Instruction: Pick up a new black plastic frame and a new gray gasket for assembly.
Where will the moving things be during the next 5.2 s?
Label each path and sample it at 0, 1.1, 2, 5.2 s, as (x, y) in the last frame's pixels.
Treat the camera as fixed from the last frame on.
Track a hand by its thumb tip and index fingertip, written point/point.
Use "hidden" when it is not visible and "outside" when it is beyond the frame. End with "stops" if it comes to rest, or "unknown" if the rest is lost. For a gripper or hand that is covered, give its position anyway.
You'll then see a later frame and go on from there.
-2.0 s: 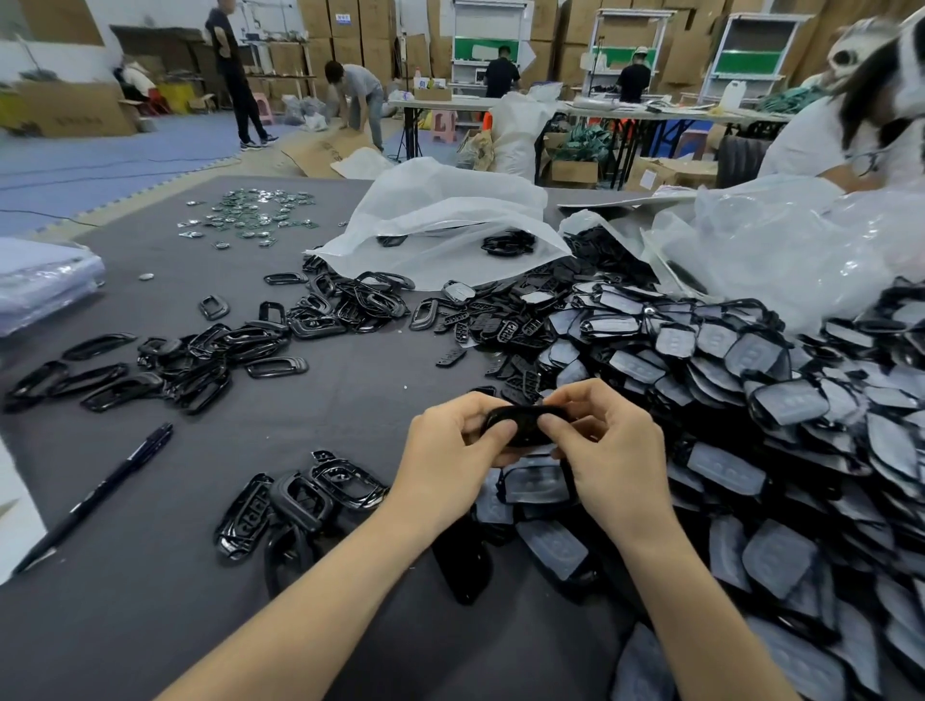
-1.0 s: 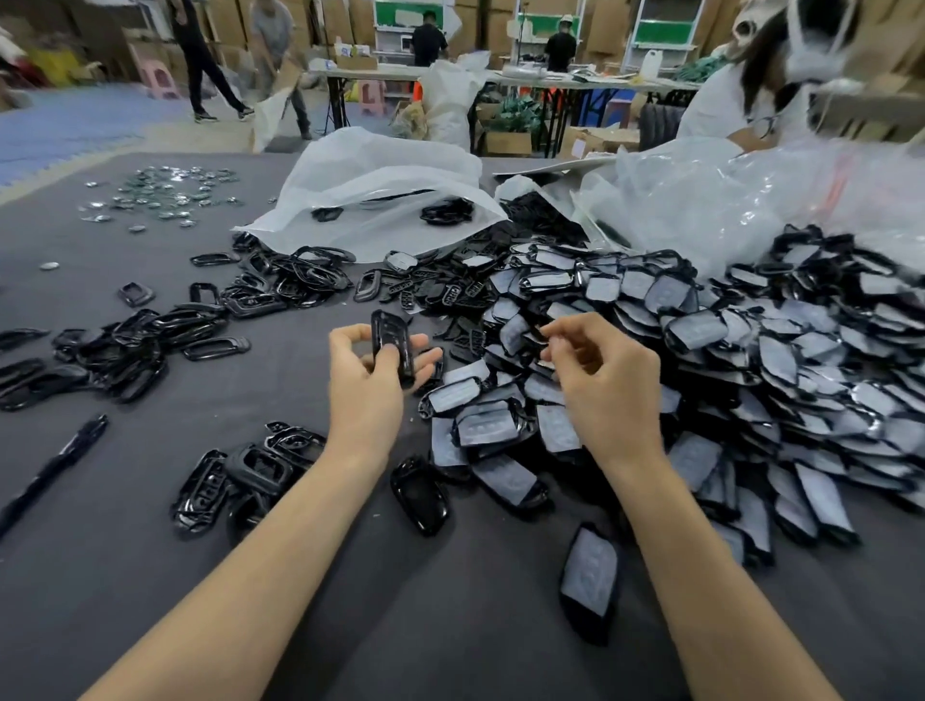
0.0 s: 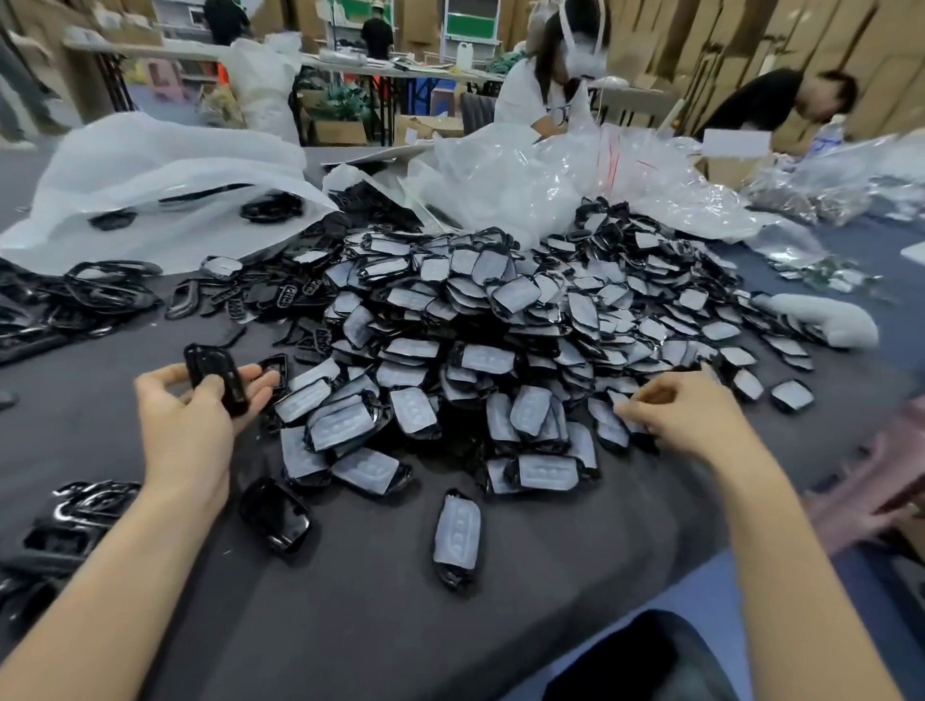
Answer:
black key fob shell: (217, 379) (217, 378) (226, 375) (263, 375)
left hand: (217, 377)/(194, 361) (208, 374)/(205, 362) (217, 372)/(212, 360) (254, 378)/(263, 345)
right hand: (611, 408)/(628, 412) (248, 256)/(238, 248) (243, 245)/(253, 252) (210, 257)/(219, 261)

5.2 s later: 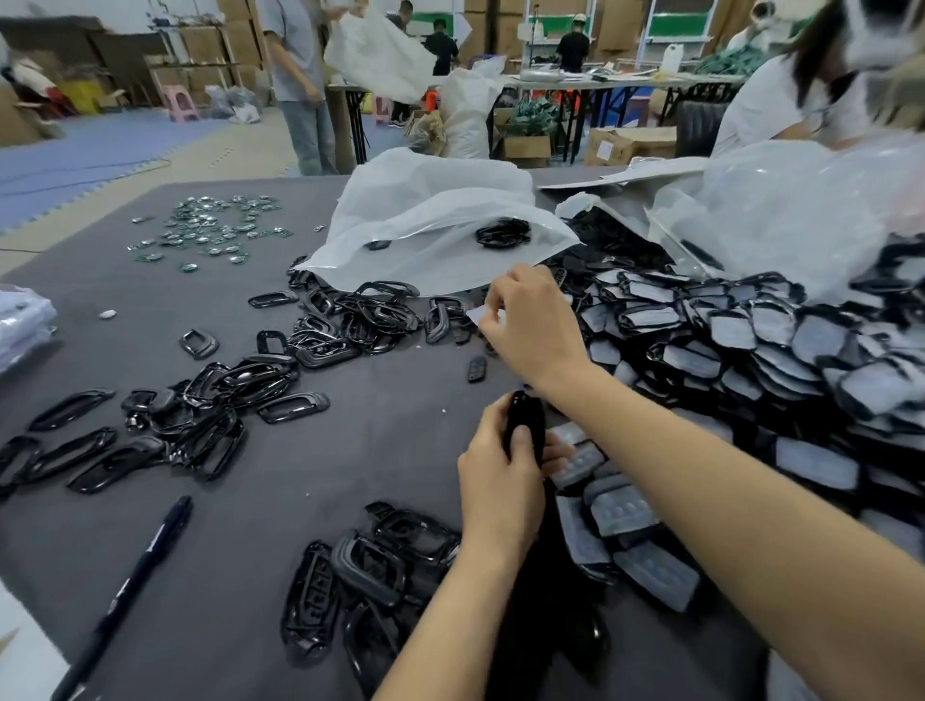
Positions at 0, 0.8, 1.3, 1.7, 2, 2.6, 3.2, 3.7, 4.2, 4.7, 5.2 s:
black key fob shell: (525, 426) (559, 430) (564, 429) (562, 426) (559, 425) (556, 425) (588, 433) (600, 440) (600, 439) (606, 443) (614, 452)
translucent gray gasket: hidden (624, 407) (628, 403) (625, 406) (633, 407) (618, 420) (587, 437) (598, 435) (601, 433) (605, 438) (614, 449)
left hand: (516, 427)/(527, 394) (558, 421)/(572, 395) (564, 421)/(579, 393) (564, 419)/(576, 390) (561, 419)/(573, 390) (557, 422)/(574, 400) (601, 421)/(609, 405) (614, 439)/(626, 416) (615, 439)/(625, 414) (616, 445)/(628, 419) (605, 469)/(637, 422)
right hand: (489, 299)/(492, 302) (635, 383)/(638, 386) (616, 401)/(618, 372) (620, 392)/(629, 399) (620, 398)/(625, 369) (614, 401)/(616, 391) (594, 411)/(606, 415) (598, 410)/(604, 410) (601, 405)/(617, 407) (602, 409)/(610, 411) (614, 422)/(620, 402)

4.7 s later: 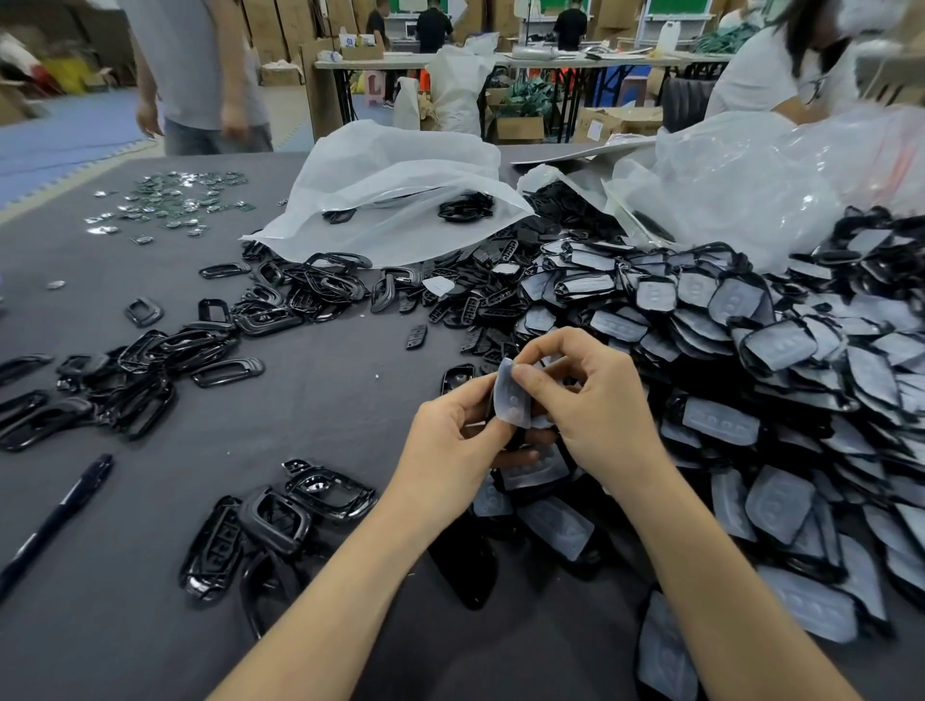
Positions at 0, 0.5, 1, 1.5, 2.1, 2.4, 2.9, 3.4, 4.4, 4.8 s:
black key fob shell: (513, 399) (521, 408) (518, 411) (506, 411) (500, 419) (499, 418) (507, 397) (510, 408) (511, 386) (519, 375)
translucent gray gasket: (512, 395) (521, 405) (519, 408) (506, 411) (502, 420) (501, 420) (510, 392) (513, 401) hidden hidden
left hand: (522, 401)/(536, 375) (508, 423)/(543, 378) (505, 405)/(535, 380) (498, 385)/(515, 371) (494, 387)/(520, 401) (490, 392)/(513, 400) (513, 386)/(523, 359) (519, 412)/(532, 375) (487, 387)/(512, 375) (493, 386)/(518, 355)
right hand: (512, 367)/(515, 367) (527, 380)/(528, 359) (522, 380)/(522, 369) (509, 399)/(516, 390) (506, 383)/(511, 390) (506, 383)/(510, 384) (527, 369)/(525, 363) (538, 378)/(529, 380) (534, 363)/(525, 375) (548, 346)/(541, 362)

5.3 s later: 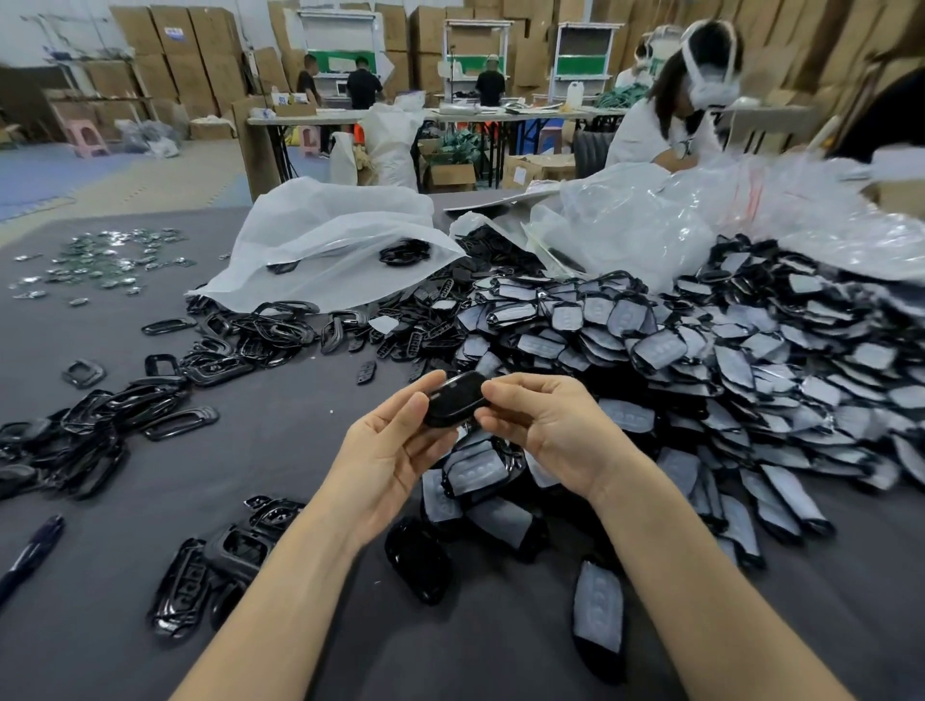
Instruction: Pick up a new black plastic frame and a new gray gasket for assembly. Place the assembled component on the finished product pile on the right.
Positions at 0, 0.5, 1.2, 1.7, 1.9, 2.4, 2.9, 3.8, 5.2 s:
black plastic frame: (332, 335) (332, 335) (332, 335) (332, 335) (332, 335) (332, 335) (332, 335) (346, 319) (402, 409)
black button insert: (366, 373) (366, 373) (366, 373) (366, 373) (366, 373) (366, 373) (366, 373) (366, 373) (426, 410)
left hand: (437, 396)/(452, 376) (399, 385)/(415, 365) (394, 387)/(416, 367) (387, 397)/(404, 374) (371, 406)/(389, 381) (384, 405)/(390, 371) (339, 359)/(345, 355) (345, 324)/(337, 341) (383, 425)/(386, 391)
right hand: (480, 389)/(477, 394) (635, 277)/(641, 272) (644, 306)/(604, 315) (608, 271)/(570, 277) (490, 358)/(459, 367) (547, 306)/(585, 254) (543, 311)/(585, 296) (553, 312)/(592, 283) (416, 409)/(427, 405)

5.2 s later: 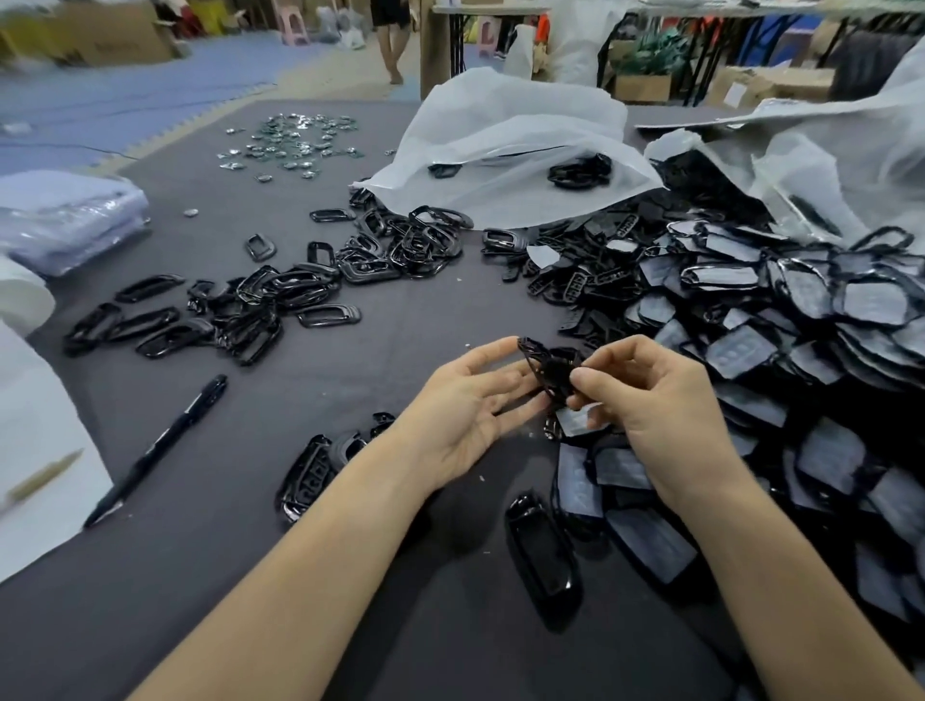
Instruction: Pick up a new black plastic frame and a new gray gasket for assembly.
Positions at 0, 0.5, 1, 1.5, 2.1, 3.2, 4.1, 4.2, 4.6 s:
black plastic frame: (548, 367) (554, 375) (559, 373) (535, 365) (513, 330) (557, 342) (567, 363) (566, 363) (563, 370)
black button insert: (568, 370) (575, 373) (604, 350) (605, 340) (595, 346) (568, 355) (571, 365) (569, 365) (566, 371)
left hand: (523, 380)/(534, 341) (541, 370)/(558, 343) (542, 369)/(565, 330) (519, 362)/(533, 337) (490, 337)/(490, 326) (519, 360)/(550, 339) (550, 382)/(566, 391) (549, 380)/(566, 389) (552, 386)/(561, 385)
right hand: (568, 375)/(585, 376) (580, 376)/(563, 351) (604, 346)/(604, 330) (605, 341)/(608, 302) (605, 340)/(594, 357) (587, 357)/(579, 359) (588, 357)/(591, 342) (586, 358)/(591, 345) (579, 361)/(580, 351)

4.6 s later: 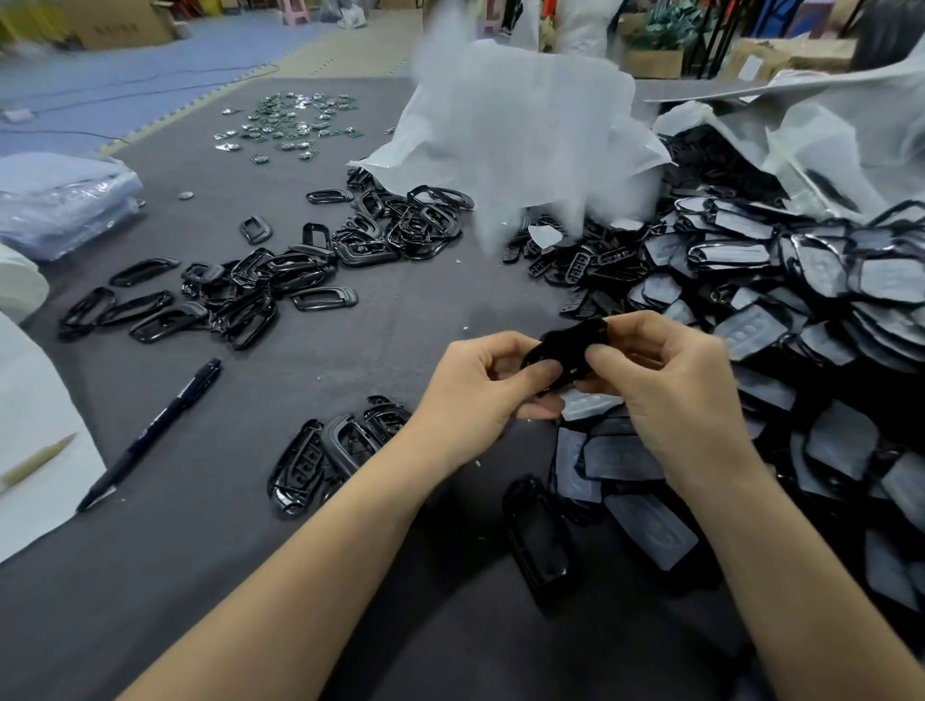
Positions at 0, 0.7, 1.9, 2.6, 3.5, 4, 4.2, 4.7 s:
black plastic frame: (564, 354) (563, 372) (533, 345) (557, 364) (579, 381) (589, 395) (585, 386) (591, 401)
black button insert: (568, 356) (566, 374) (536, 347) (560, 364) (584, 380) (594, 394) (590, 385) (595, 400)
translucent gray gasket: hidden hidden (629, 308) (642, 347) (619, 347) (647, 338) (620, 369) (624, 371)
left hand: (552, 370)/(561, 369) (555, 374)/(568, 376) (525, 335)/(532, 324) (551, 354)/(557, 350) (585, 373)/(611, 359) (601, 381)/(624, 377) (585, 374)/(613, 359) (592, 388)/(617, 380)
right hand: (581, 345)/(581, 334) (571, 352)/(572, 355) (624, 278)/(645, 289) (635, 356)/(661, 294) (635, 337)/(634, 312) (648, 322)/(660, 276) (624, 329)/(613, 313) (606, 361)/(602, 350)

